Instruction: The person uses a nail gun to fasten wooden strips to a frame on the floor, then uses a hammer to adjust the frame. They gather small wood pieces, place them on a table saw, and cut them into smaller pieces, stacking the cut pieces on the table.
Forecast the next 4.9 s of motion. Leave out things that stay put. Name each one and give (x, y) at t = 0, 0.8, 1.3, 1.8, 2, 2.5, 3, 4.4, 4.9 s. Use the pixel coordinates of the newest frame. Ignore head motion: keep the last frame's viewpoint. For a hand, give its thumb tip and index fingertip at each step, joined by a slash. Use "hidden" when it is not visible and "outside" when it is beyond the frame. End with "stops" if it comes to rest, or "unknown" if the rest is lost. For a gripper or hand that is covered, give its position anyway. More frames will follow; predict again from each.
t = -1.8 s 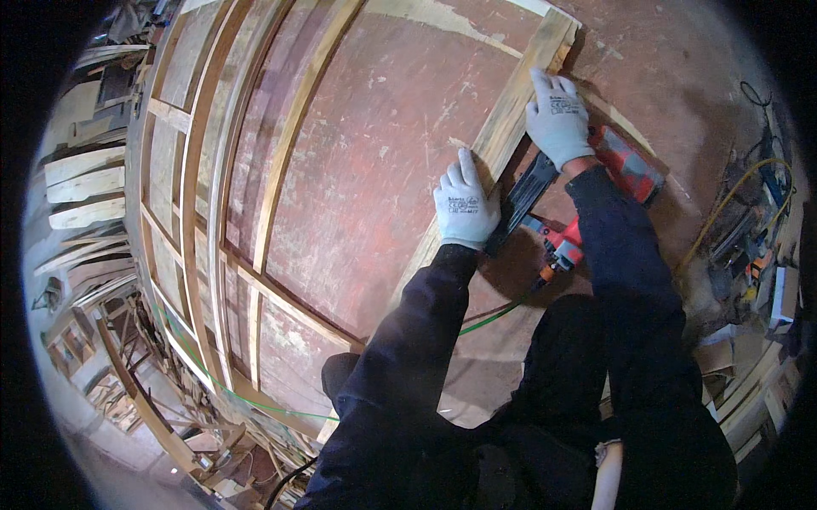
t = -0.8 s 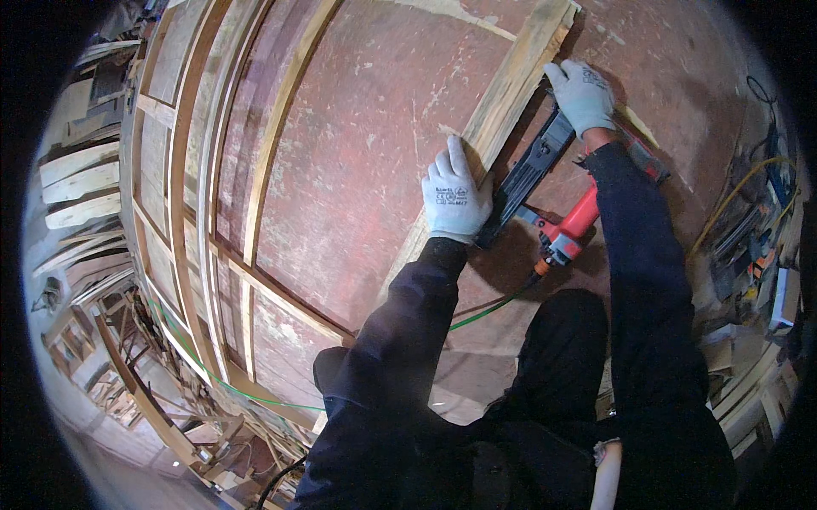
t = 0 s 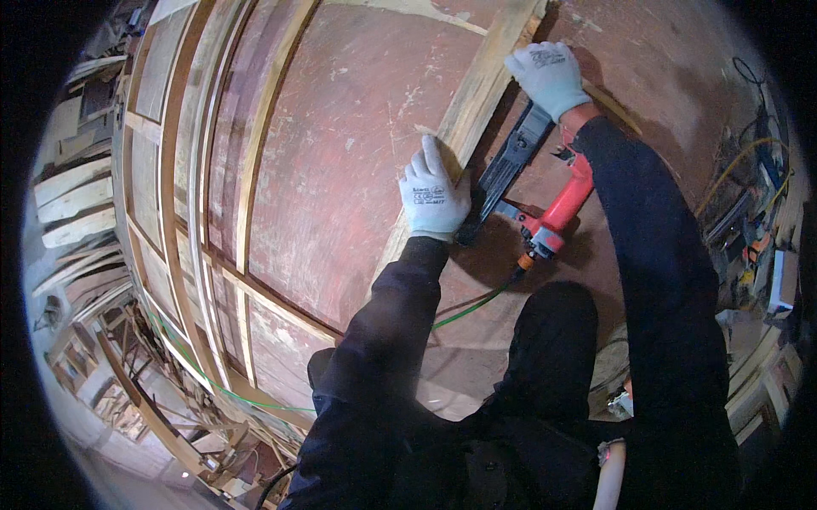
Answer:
red pneumatic nail gun: (574, 176) (574, 176) (574, 176) (571, 169) (574, 170) (563, 171) (564, 172) (498, 279) (494, 281)
green air hose: (468, 309) (468, 309) (468, 309) (470, 345) (472, 350) (468, 349) (466, 329) (437, 403) (427, 399)
left hand: (464, 173)/(426, 135) (465, 174)/(425, 136) (461, 174)/(424, 136) (457, 172)/(418, 136) (460, 169)/(421, 134) (455, 171)/(416, 135) (457, 170)/(421, 133) (396, 278)/(363, 260) (399, 276)/(364, 259)
right hand: (513, 64)/(522, 65) (545, 47)/(529, 53) (589, 186)/(592, 181) (582, 174)/(578, 196) (584, 170)/(581, 196) (574, 170)/(573, 196) (568, 173)/(562, 187) (513, 258)/(517, 272) (513, 260)/(504, 263)

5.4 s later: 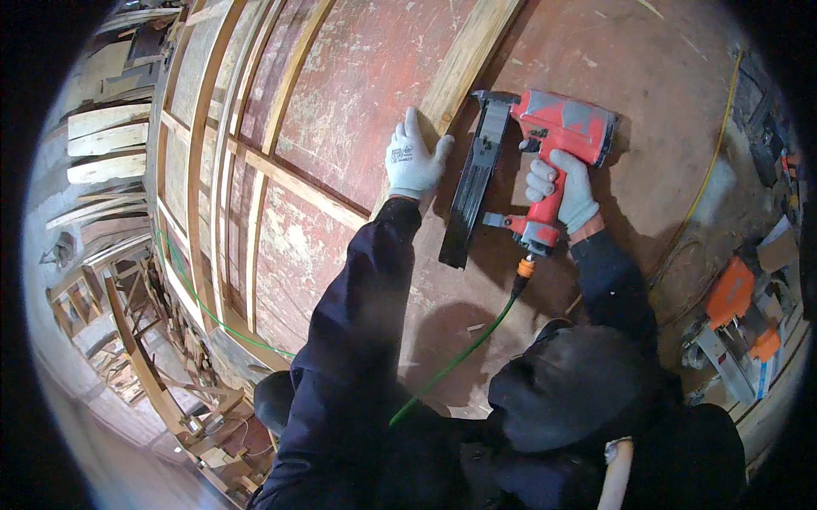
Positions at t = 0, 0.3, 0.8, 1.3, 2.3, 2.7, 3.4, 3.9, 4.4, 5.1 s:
red pneumatic nail gun: (539, 153) (527, 170) (523, 174) (521, 179) (469, 324) (449, 294) (443, 295) (454, 287) (464, 268) (459, 273)
green air hose: (466, 353) (451, 376) (446, 373) (440, 377) (394, 436) (416, 410) (408, 410) (422, 412) (441, 418) (460, 432)
left hand: (449, 139)/(412, 110) (421, 199)/(381, 169) (422, 197)/(385, 167) (419, 197)/(388, 162) (372, 295)/(368, 282) (366, 295)/(365, 287) (363, 296)/(362, 284) (342, 293)/(345, 283) (294, 399)/(300, 398) (320, 375)/(313, 364)
right hand: (555, 152)/(533, 153) (545, 170)/(515, 166) (542, 176)/(515, 172) (533, 174)/(534, 188) (484, 330)/(484, 341) (462, 293)/(453, 296) (454, 298)/(445, 301) (461, 288)/(460, 296) (473, 272)/(476, 283) (460, 267)/(472, 279)

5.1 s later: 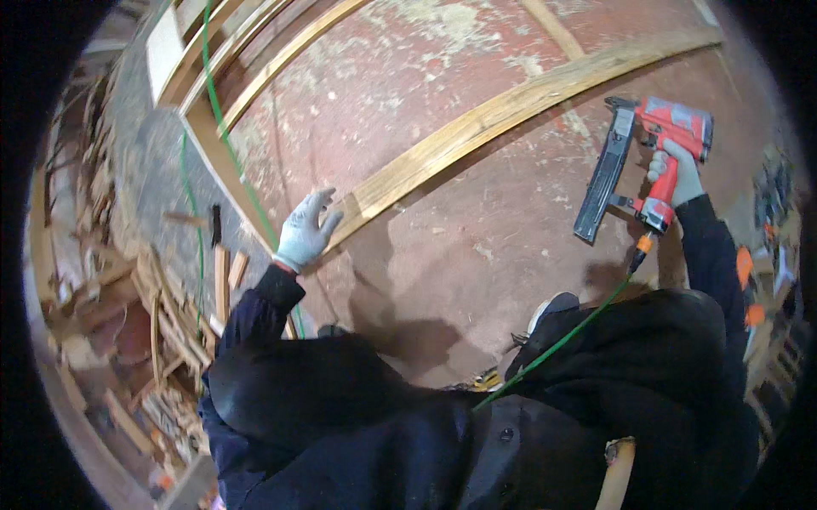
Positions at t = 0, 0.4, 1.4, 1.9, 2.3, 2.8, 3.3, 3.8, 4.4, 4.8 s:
red pneumatic nail gun: (654, 147) (648, 155) (537, 194) (534, 193) (522, 204) (470, 237) (465, 241) (426, 277) (401, 297) (395, 297)
green air hose: (559, 344) (514, 377) (389, 316) (385, 311) (381, 329) (354, 362) (348, 361) (218, 138) stops
left hand: (336, 218)/(329, 198) (371, 227)/(350, 183) (362, 226)/(345, 184) (363, 226)/(346, 184) (363, 226)/(346, 184) (365, 226)/(349, 184) (368, 225)/(351, 182) (322, 205)/(330, 201) stops
right hand: (663, 142)/(665, 156) (656, 145)/(655, 158) (558, 200)/(547, 218) (553, 202)/(542, 219) (539, 213)/(528, 232) (486, 250)/(474, 270) (482, 254)/(464, 254) (455, 275)/(444, 300) (431, 294)/(414, 311) (425, 295)/(401, 300)

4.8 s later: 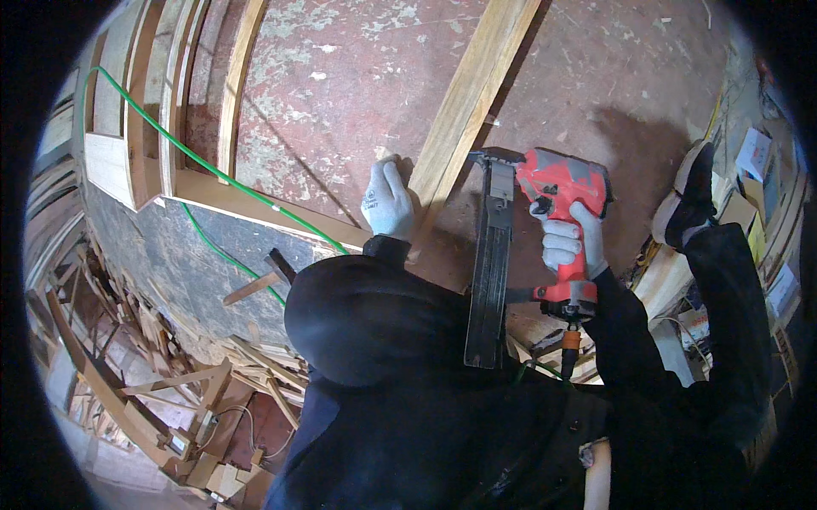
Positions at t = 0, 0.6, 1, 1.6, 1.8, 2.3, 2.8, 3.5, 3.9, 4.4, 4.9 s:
red pneumatic nail gun: (549, 217) (572, 178) (575, 141) (563, 143) (558, 136) (630, 157) (688, 224) (735, 64) hidden (764, 112) (749, 61)
green air hose: (223, 176) (223, 176) (223, 176) (223, 176) (223, 176) (223, 176) (498, 363) outside (688, 390) outside (730, 453)
left hand: (391, 166)/(399, 160) (401, 174)/(403, 165) (403, 166)/(403, 162) (398, 171)/(400, 169) (402, 173)/(398, 167) (238, 366)/(218, 351) outside unknown
right hand: (577, 197)/(558, 216) (601, 164)/(599, 197) (576, 140)/(582, 158) (562, 124)/(576, 134) (560, 123)/(571, 132) (684, 186)/(702, 207) (761, 381)/(754, 397) unknown

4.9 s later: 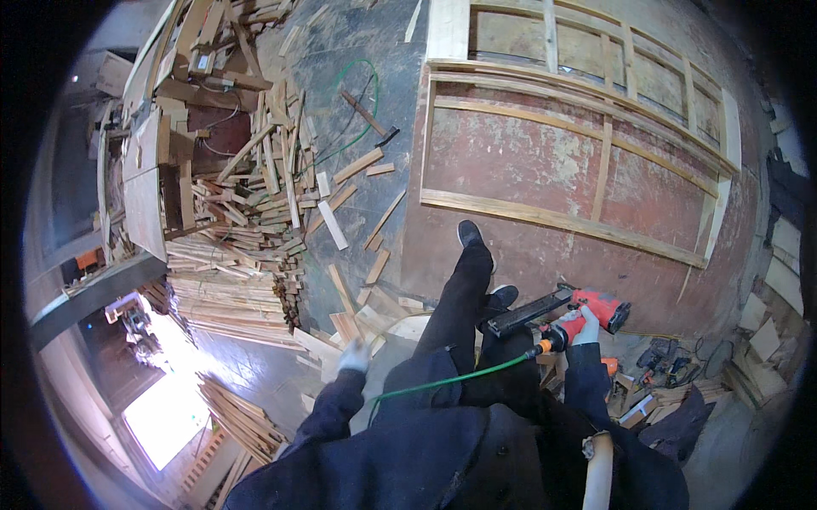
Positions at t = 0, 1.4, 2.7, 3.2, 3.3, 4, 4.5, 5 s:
red pneumatic nail gun: (572, 316) (407, 240) stops
claw hammer with wooden handle: (368, 116) (368, 116) (363, 109) (454, 76) (514, 57) (663, 147) (654, 181) (649, 177)
green air hose: (428, 386) (575, 267) stops
left hand: (371, 350)/(364, 344) (452, 300)/(449, 309) (381, 127)/(375, 130) (441, 80)/(445, 75) (490, 68)/(498, 65) (585, 6)/(579, 6) (631, 42)/(630, 41) (627, 74)/(624, 69)
right hand: (583, 302)/(578, 311) outside (420, 94)/(420, 94) (476, 58)/(488, 55) (519, 78)/(526, 84) (637, 142)/(632, 146) (637, 173)/(634, 176) (635, 172)/(632, 171)

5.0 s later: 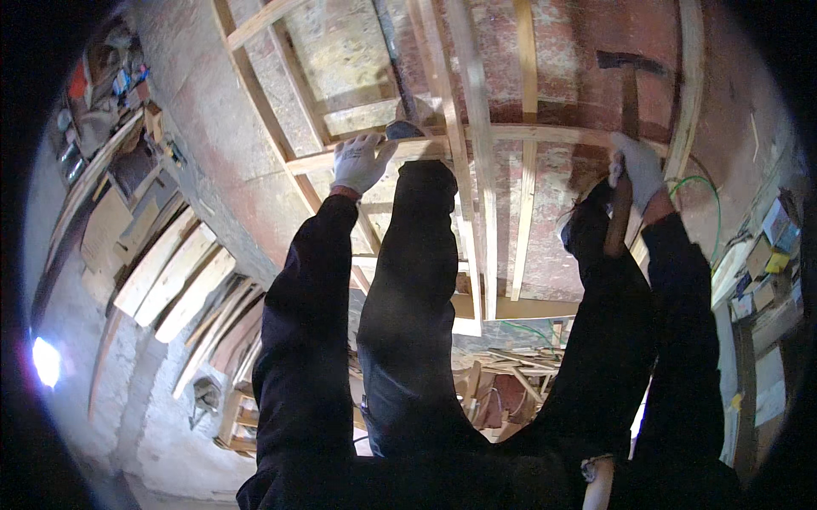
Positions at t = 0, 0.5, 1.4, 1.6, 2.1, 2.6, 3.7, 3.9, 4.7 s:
claw hammer with wooden handle: (629, 125) (486, 221) (557, 157) (607, 50) (468, 18) outside hidden hidden (505, 278)
left hand: (394, 146)/(382, 140) (394, 156)/(377, 150) (377, 112)/(368, 100) (336, 57)/(321, 35) outside outside (448, 316)/(462, 316) (495, 331)/(508, 327) (681, 317)/(689, 305)
right hand: (613, 134)/(617, 154) (488, 250)/(494, 257) (525, 193)/(529, 216) (584, 107)/(582, 130) (514, 20)/(517, 36) (425, 3)/(435, 17) unknown

